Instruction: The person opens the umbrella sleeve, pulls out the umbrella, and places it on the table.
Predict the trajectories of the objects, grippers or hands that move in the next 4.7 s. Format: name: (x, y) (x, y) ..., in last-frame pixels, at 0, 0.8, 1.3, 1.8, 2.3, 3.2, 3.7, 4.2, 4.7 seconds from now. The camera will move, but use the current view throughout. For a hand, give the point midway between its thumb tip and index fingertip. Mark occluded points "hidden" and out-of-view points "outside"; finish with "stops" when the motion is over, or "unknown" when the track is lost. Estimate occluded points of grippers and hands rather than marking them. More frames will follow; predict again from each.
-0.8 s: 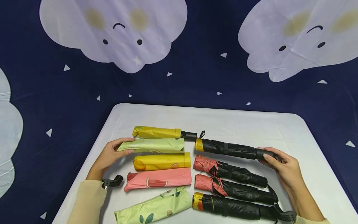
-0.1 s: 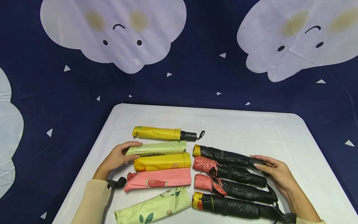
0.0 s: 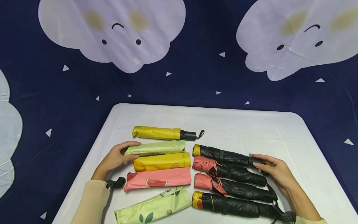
black folded umbrella with yellow tip: (229, 157) (218, 152) stops
yellow umbrella sleeve: (157, 133) (157, 133) (157, 133) (158, 133) (158, 133) (168, 135) (170, 133) (159, 134) (152, 132)
black folded umbrella with yellow tip: (187, 135) (187, 135) (187, 135) (187, 135) (188, 136) (209, 134) (211, 134) (213, 136) (227, 137)
left hand: (139, 150) (136, 132) (142, 132) (146, 132) (146, 132) (153, 134) (155, 132) (144, 131) (139, 132)
right hand: (254, 159) (218, 132) (192, 134) (190, 135) (191, 135) (213, 133) (221, 132) (242, 137) (255, 140)

